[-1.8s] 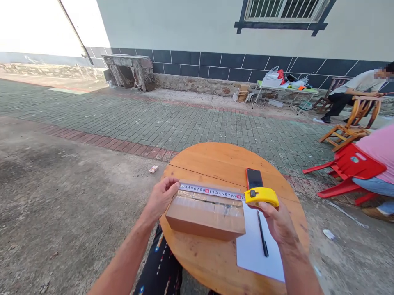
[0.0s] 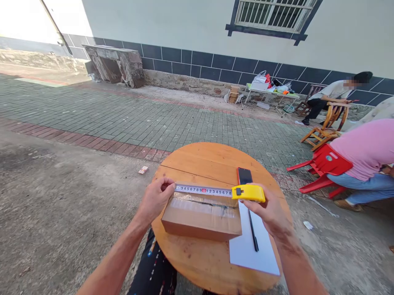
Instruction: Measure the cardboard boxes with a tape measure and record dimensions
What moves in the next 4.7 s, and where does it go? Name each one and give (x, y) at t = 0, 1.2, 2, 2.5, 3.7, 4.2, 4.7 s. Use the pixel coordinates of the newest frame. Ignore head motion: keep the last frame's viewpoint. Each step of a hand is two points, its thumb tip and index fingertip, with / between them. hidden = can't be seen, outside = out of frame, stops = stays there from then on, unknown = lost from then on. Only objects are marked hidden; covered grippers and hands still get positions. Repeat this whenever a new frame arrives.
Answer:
yellow tape measure: (249, 193) (228, 253) (208, 267) (212, 285) stops
left hand: (176, 185)/(176, 187) (217, 185)/(221, 186) (213, 184)/(218, 187) (213, 190)/(219, 194) stops
right hand: (243, 200)/(246, 188) (217, 260)/(233, 237) (194, 271)/(215, 242) (201, 290)/(219, 255) stops

